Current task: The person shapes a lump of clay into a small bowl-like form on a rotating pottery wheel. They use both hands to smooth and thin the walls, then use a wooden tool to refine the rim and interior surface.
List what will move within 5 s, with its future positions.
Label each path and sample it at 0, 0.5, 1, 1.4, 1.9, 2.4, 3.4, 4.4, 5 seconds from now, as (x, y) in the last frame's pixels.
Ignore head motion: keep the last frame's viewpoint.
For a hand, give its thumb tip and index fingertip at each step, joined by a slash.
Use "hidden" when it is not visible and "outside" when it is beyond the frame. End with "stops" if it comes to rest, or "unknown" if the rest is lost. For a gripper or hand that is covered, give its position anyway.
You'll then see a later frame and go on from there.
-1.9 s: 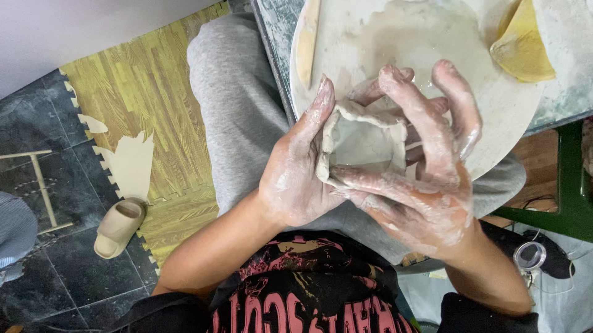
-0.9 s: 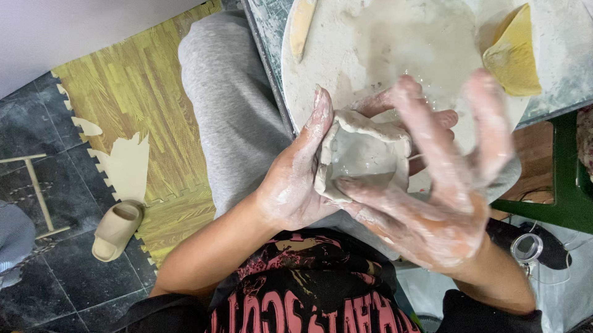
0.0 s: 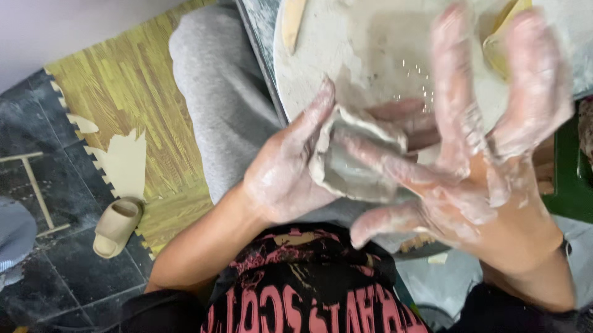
hand-shaped grey clay piece: (358, 155) (354, 155) (350, 154) (353, 152) (349, 148) (353, 152) (357, 190) (410, 96) (424, 104)
left hand: (324, 90)/(372, 125) (319, 100)/(381, 129) (319, 100)/(377, 104) (325, 89)/(397, 100) (321, 89)/(386, 92) (299, 109)/(369, 86) (292, 180)/(377, 136) (354, 94)/(417, 103) (395, 141)/(422, 44)
right hand: (339, 225)/(330, 125) (378, 252)/(348, 168) (359, 254)/(340, 169) (357, 223)/(350, 153) (386, 168)/(419, 109) (392, 209)/(428, 135) (376, 166)/(402, 154) (463, 110)/(465, 85) (418, 135)/(444, 82)

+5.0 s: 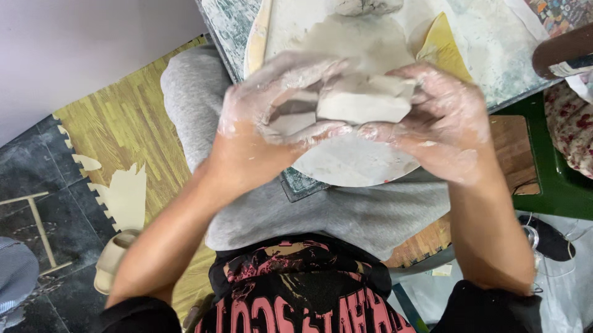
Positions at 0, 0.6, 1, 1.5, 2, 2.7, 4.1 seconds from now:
hand-shaped grey clay piece: (365, 100) (363, 62) (368, 69) (361, 70) (351, 79) (371, 75) (381, 63)
left hand: (347, 132)/(345, 51) (322, 64)/(336, 28) (313, 79)/(354, 30) (309, 79)/(325, 16) (311, 80)/(329, 26) (328, 108)/(348, 86) (346, 101)/(349, 91)
right hand: (371, 128)/(380, 82) (393, 87)/(400, 65) (382, 107)/(378, 79) (377, 112)/(373, 105) (362, 110)/(353, 104) (396, 110)/(403, 59) (361, 114)/(375, 95)

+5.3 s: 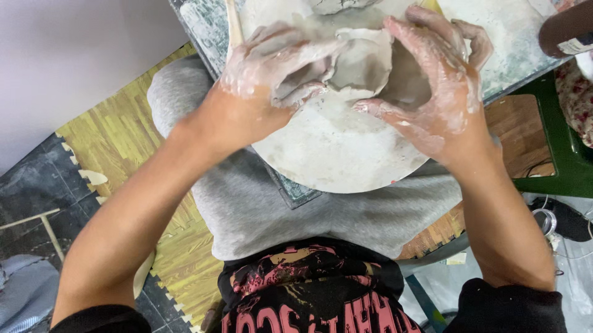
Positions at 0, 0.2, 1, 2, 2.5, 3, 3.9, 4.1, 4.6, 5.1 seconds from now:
hand-shaped grey clay piece: (359, 63) (359, 69) (350, 74) (356, 72) (342, 80) (350, 96) (386, 85) (393, 48) (357, 58) (363, 71)
left hand: (315, 95)/(334, 44) (325, 108)/(342, 18) (337, 97)/(342, 43) (297, 65)/(286, 25) (304, 61)/(294, 20) (305, 68)/(293, 19) (303, 71)/(294, 17) (305, 72)/(295, 16) (301, 71)/(302, 24) (321, 78)/(326, 39)
right hand: (358, 110)/(392, 26) (362, 117)/(390, 23) (359, 101)/(363, 66) (343, 111)/(369, 24) (327, 99)/(342, 58) (332, 121)/(332, 69) (366, 119)/(374, 52) (361, 78)/(371, 18) (331, 131)/(349, 47) (332, 144)/(354, 63)

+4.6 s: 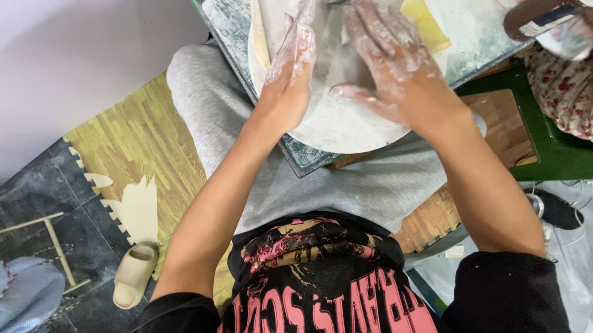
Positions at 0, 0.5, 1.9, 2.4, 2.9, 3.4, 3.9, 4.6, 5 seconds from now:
hand-shaped grey clay piece: (357, 28) (362, 38) (348, 76) (362, 81) (376, 79) (361, 80) (350, 78) (353, 82) (360, 87)
left hand: (310, 40)/(309, 8) (328, 42)/(330, 17) (284, 28)/(295, 8) (365, 106)/(382, 67) (366, 111)/(379, 89) (371, 116)/(387, 88) (377, 114)/(384, 88) (337, 78)/(337, 72) (339, 51)/(345, 46)
right hand: (336, 97)/(350, 17) (337, 107)/(354, 31) (373, 97)/(359, 57) (386, 95)/(384, 43) (386, 115)/(379, 52) (391, 106)/(374, 44) (395, 111)/(365, 31) (335, 115)/(353, 55) (343, 114)/(357, 70)

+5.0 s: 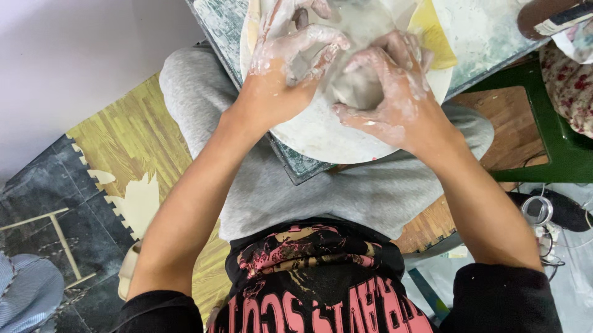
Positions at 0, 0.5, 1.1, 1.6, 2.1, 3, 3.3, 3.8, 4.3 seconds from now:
hand-shaped grey clay piece: (357, 89) (366, 95) (404, 28) (389, 39) (387, 47) (387, 31) (365, 18) (316, 48) (325, 45)
left hand: (333, 52)/(339, 48) (323, 52)/(325, 29) (310, 47)/(319, 19) (301, 68)/(304, 32) (299, 59)/(309, 20) (310, 42)/(355, 38) (303, 15)/(366, 27) (300, 4)/(336, 13) outside/(323, 24)
right hand: (340, 116)/(354, 71) (343, 102)/(369, 73) outside/(397, 7) (375, 41)/outside outside/(377, 16) (379, 16)/(370, 26) (356, 9)/(344, 15) (308, 143)/(315, 31) (334, 182)/(341, 101)

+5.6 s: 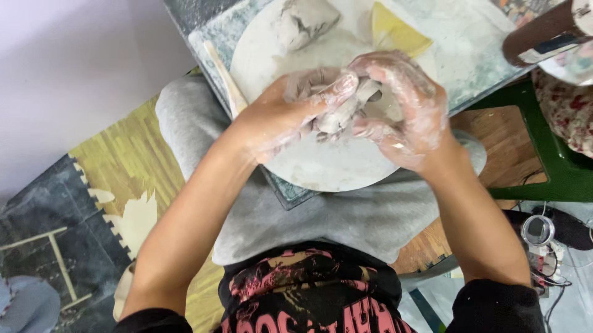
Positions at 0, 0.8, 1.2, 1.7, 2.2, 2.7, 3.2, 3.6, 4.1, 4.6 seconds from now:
hand-shaped grey clay piece: (345, 106) (362, 101) (354, 98) (412, 54) (395, 62) (314, 103) (304, 91) (310, 102) (315, 111) (402, 70)
small grey clay scrap: hidden hidden hidden (278, 92) (286, 91) (272, 65) stops
left hand: (344, 95)/(353, 80) (348, 126)/(355, 96) (341, 126)/(349, 105) (290, 111)/(297, 77) (281, 108)/(311, 73) (296, 37)/(347, 45) (265, 23)/(284, 74) (298, 34)/(299, 90) (273, 52)/(358, 42) (252, 71)/(323, 31)
right hand: (343, 128)/(365, 60) (355, 52)/(376, 80) (346, 52)/(378, 92) (399, 13)/(387, 9) (413, 1)/(411, 72) (294, 134)/(308, 66) (351, 200)/(334, 127) (365, 156)/(359, 101) (308, 104)/(310, 72) (476, 18)/(416, 97)

